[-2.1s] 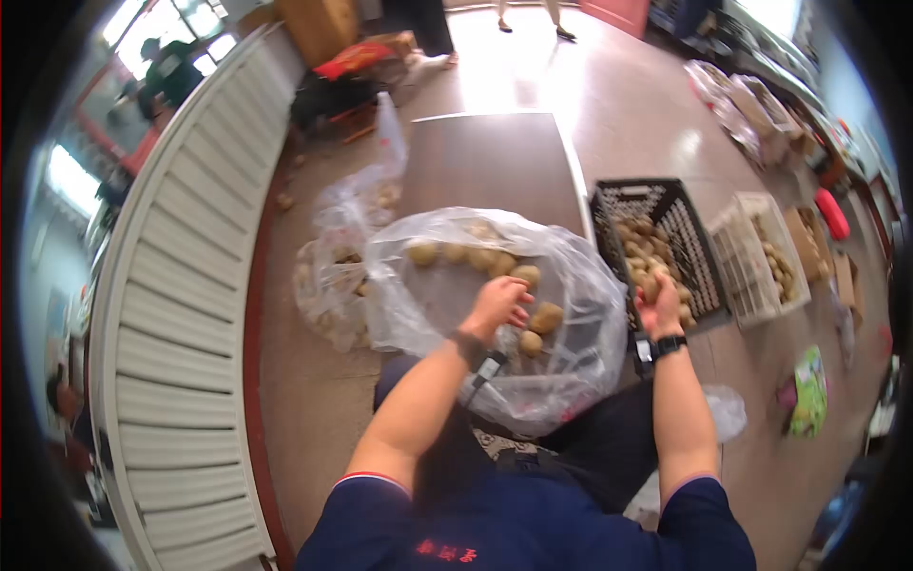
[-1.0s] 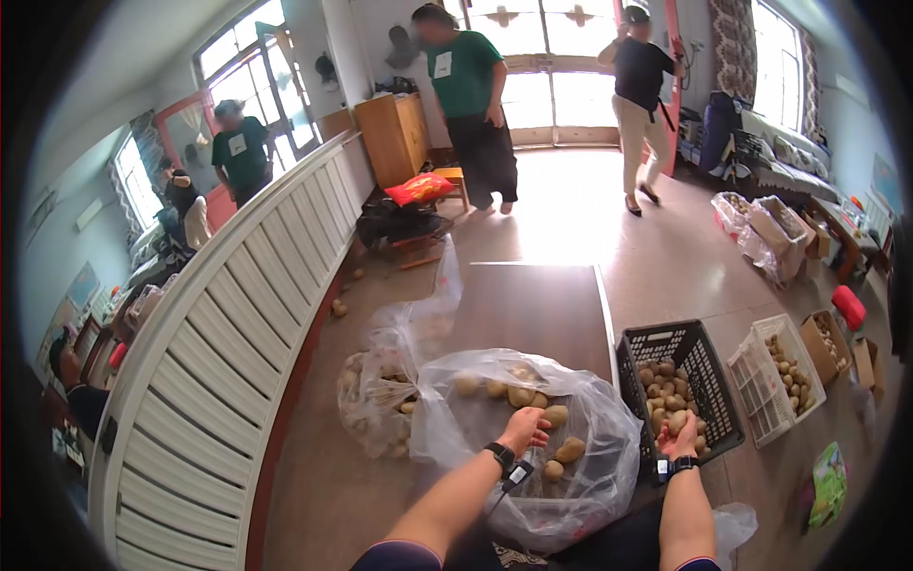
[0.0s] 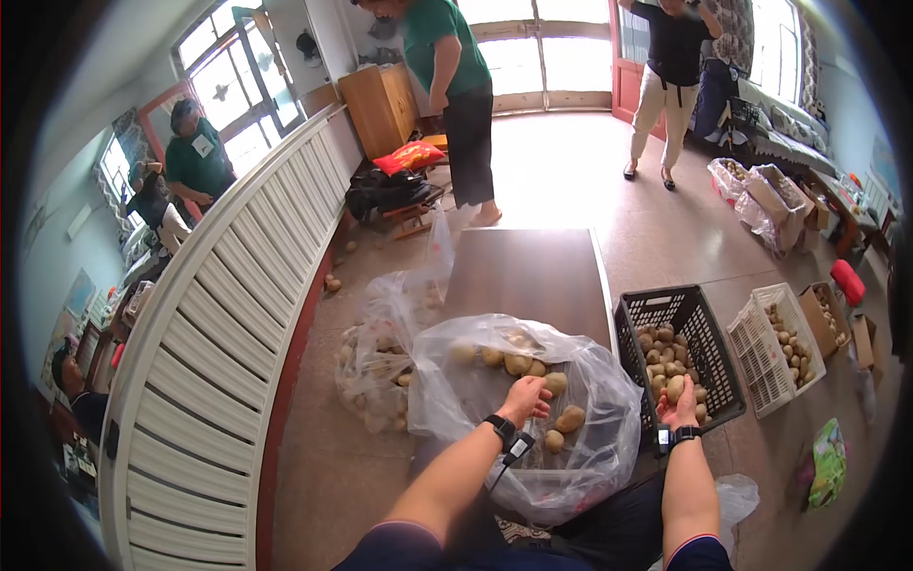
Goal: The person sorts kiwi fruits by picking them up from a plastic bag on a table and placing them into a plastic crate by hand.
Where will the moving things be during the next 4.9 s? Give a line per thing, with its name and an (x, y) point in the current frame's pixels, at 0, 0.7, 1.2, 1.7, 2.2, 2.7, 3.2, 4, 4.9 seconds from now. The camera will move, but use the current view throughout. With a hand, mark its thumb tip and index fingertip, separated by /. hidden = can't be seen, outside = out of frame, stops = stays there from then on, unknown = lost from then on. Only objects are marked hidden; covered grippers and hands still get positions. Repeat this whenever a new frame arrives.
small round kiwi: (553, 440) (553, 440) (553, 440) (553, 440) (553, 440) (555, 441) (556, 442) (559, 417) (614, 388)
left hand: (543, 380)/(547, 384) (544, 381)/(547, 384) (547, 385)/(549, 387) (545, 386)/(546, 389) (556, 416)/(554, 409) (556, 435)/(558, 427) (555, 445)/(556, 427) (566, 427)/(563, 413) (578, 401)/(582, 403)
right hand: (691, 374)/(670, 388) (688, 376)/(668, 393) (683, 374)/(665, 391) (672, 371)/(655, 386) (670, 376)/(658, 389) (674, 375)/(659, 393) (675, 373)/(660, 392) (681, 385)/(672, 394) (613, 386)/(612, 382)

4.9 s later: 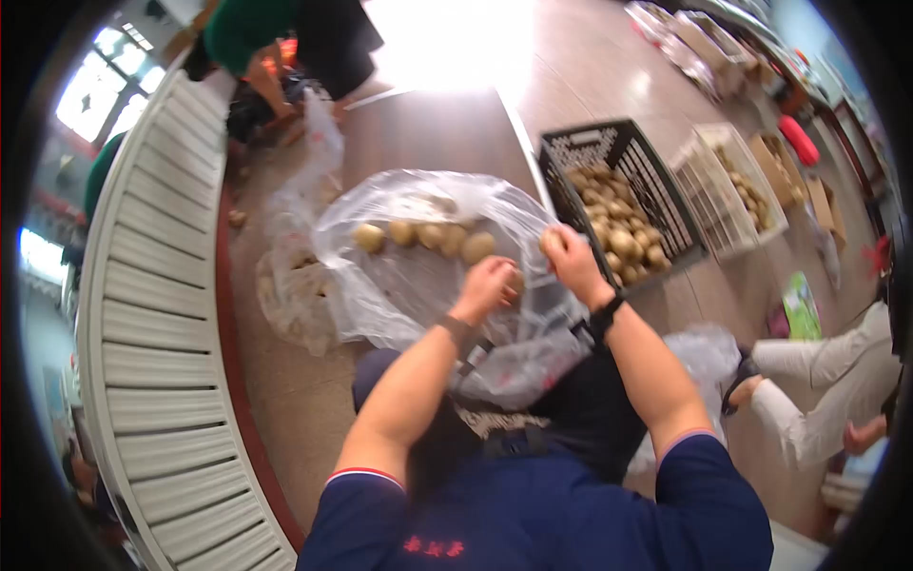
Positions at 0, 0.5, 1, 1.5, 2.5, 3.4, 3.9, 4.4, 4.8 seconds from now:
small round kiwi: (551, 244) (610, 232) (618, 240) hidden hidden hidden hidden hidden hidden
oblong brown kiwi: (511, 284) (510, 282) (508, 296) (501, 266) (502, 264) (505, 278) (474, 254) (522, 266) (548, 257)
left hand: (510, 266)/(516, 267) (515, 294)/(522, 273) (514, 305)/(501, 277) (500, 258)/(499, 259) (494, 252)/(505, 255) (514, 282)/(516, 267) (464, 252)/(479, 247) (532, 289)/(535, 253) (513, 280)/(512, 263)
right hand: (548, 243)/(546, 237) (621, 220)/(614, 219) (625, 232)/(624, 234) (593, 225)/(597, 209) (510, 288)/(507, 243) (511, 298)/(508, 258) (531, 259)/(548, 229) (535, 249)/(522, 255) (549, 244)/(548, 254)

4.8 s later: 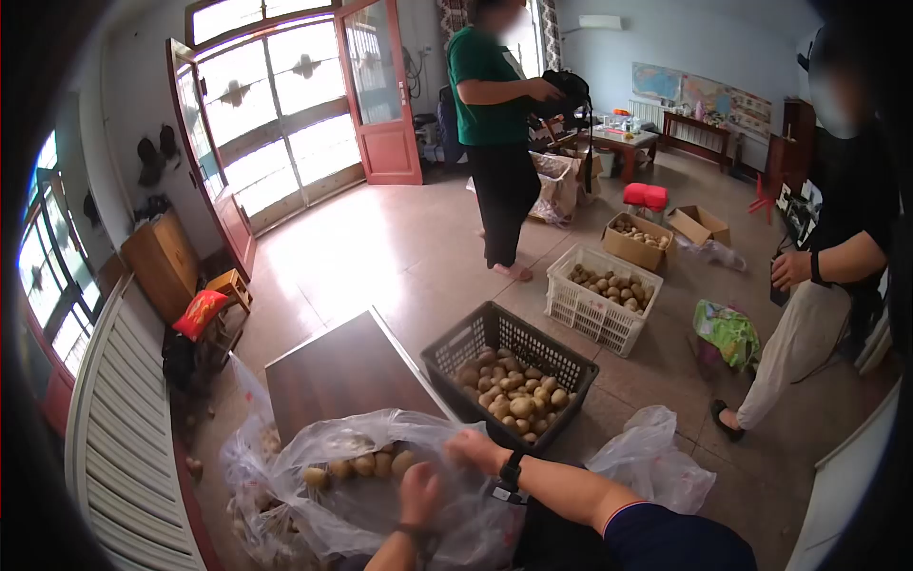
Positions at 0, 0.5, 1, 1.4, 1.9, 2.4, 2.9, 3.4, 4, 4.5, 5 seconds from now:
oblong brown kiwi: (456, 448) (480, 421) (494, 418) (499, 407) (517, 407) hidden hidden hidden hidden hidden hidden
large oval kiwi: (405, 464) (405, 464) (405, 464) (405, 464) (405, 464) (405, 460) (413, 472) (423, 490) (429, 480) (436, 474) (438, 472)
left hand: (434, 476)/(428, 465) (432, 480)/(426, 470) (434, 482)/(429, 475) (430, 483)/(425, 477) (427, 483)/(420, 475) (419, 486)/(407, 461) (424, 484)/(412, 461) (432, 499)/(419, 480) (428, 468)/(425, 468) (427, 471)/(431, 468) (434, 474)/(434, 466)
right hand: (445, 441)/(449, 448) (471, 411)/(471, 418) (483, 405)/(488, 411) (491, 406)/(493, 410) (514, 399)/(510, 402) (487, 406)/(492, 405) (481, 411)/(488, 408) (471, 422)/(479, 415) (444, 494)/(432, 464) (442, 487)/(437, 462) (441, 483)/(439, 464)

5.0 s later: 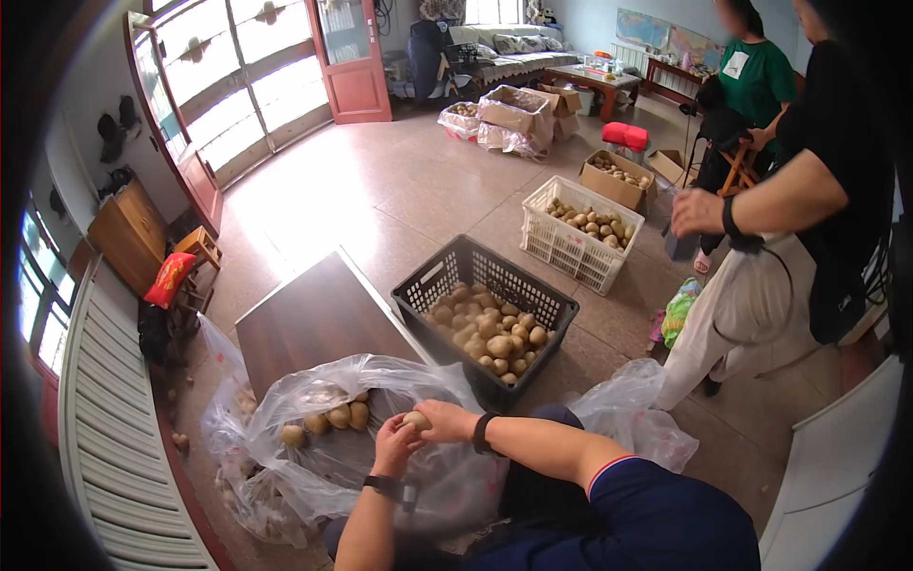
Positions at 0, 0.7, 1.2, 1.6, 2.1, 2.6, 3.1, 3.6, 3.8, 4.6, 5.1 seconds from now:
large oval kiwi: (415, 421) (429, 372) (476, 345) (483, 351) (494, 346) (475, 346) hidden hidden hidden hidden hidden
golden brown kiwi: (358, 415) (358, 415) (358, 415) (358, 415) (358, 415) (361, 418) (364, 420) (372, 422) (381, 421) (406, 418) (449, 352)
left hand: (410, 424)/(410, 415) (389, 413)/(396, 415) (359, 413)/(361, 411) (335, 424)/(333, 421) (353, 422)/(338, 404) (357, 432)/(348, 414) (364, 430)/(351, 420) (372, 414)/(367, 412) (373, 411)/(375, 412) (393, 414)/(406, 414) (376, 415)/(380, 415)
right hand: (419, 434)/(415, 413) (423, 383)/(421, 371) (474, 331)/(474, 347) (477, 335)/(480, 354) (494, 340)/(491, 351) (463, 349)/(466, 354) (460, 352)/(464, 355) (442, 357)/(447, 340) (421, 390)/(418, 373) (416, 429)/(406, 408) (442, 349)/(447, 355)

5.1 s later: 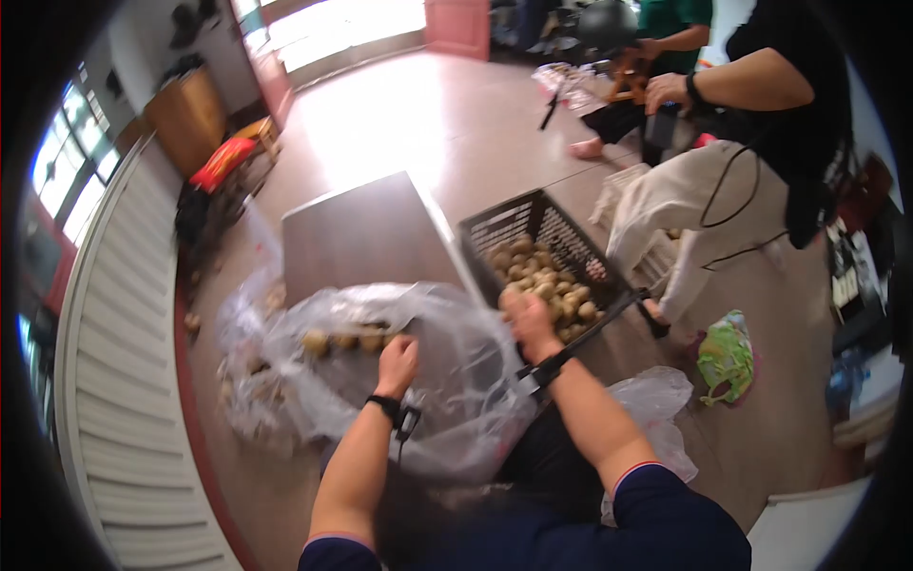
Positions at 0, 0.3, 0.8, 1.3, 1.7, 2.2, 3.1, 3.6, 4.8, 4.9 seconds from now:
golden brown kiwi: (512, 300) (547, 302) (544, 310) hidden hidden hidden hidden hidden hidden hidden
brown kiwi: (394, 340) (394, 340) (394, 340) (403, 347) (397, 354) (421, 364) (489, 309) (543, 307) hidden hidden
left hand: (414, 343)/(417, 345) (400, 346)/(402, 346) (403, 349)/(399, 346) (408, 361)/(404, 336) (411, 370)/(407, 349) (432, 362)/(422, 355) (420, 352)/(422, 351) (402, 353)/(396, 347) (356, 343)/(337, 322) (358, 347)/(341, 326)
right hand: (507, 294)/(510, 301) (548, 288)/(543, 308) (545, 295)/(542, 301) (504, 311)/(506, 311) (486, 323)/(495, 314) (459, 361)/(457, 336) (482, 315)/(483, 306) (542, 290)/(539, 307) (518, 295)/(515, 299) (512, 296)/(511, 302)

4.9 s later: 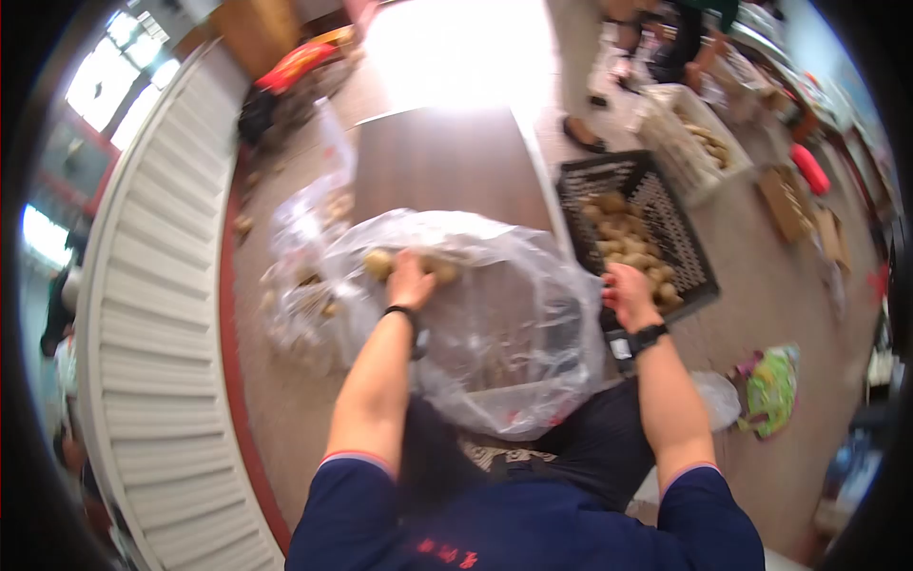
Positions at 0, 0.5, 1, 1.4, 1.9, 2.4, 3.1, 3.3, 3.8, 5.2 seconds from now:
round tan kiwi: (409, 263) (427, 280) (521, 307) (534, 309) (643, 275) (643, 290) hidden hidden hidden hidden
oval brown kiwi: (442, 270) (442, 270) (442, 270) (442, 270) (442, 270) (449, 274) (460, 294) (477, 288) (532, 300) (634, 264)
left hand: (427, 277)/(411, 251) (448, 294)/(435, 276) (519, 294)/(524, 294) (524, 301)/(538, 301) (469, 291)/(464, 276) (458, 291)/(453, 261) (470, 306)/(454, 291) (488, 295)/(471, 281) (534, 302)/(539, 298) (442, 263)/(436, 254)
right hand: (611, 264)/(608, 269) (601, 269)/(598, 270) (545, 321)/(550, 284) (539, 333)/(537, 298) (643, 267)/(637, 273) (644, 285)/(636, 286) (619, 272)/(626, 268) (598, 277)/(610, 258) (537, 324)/(544, 291) (628, 265)/(621, 272)

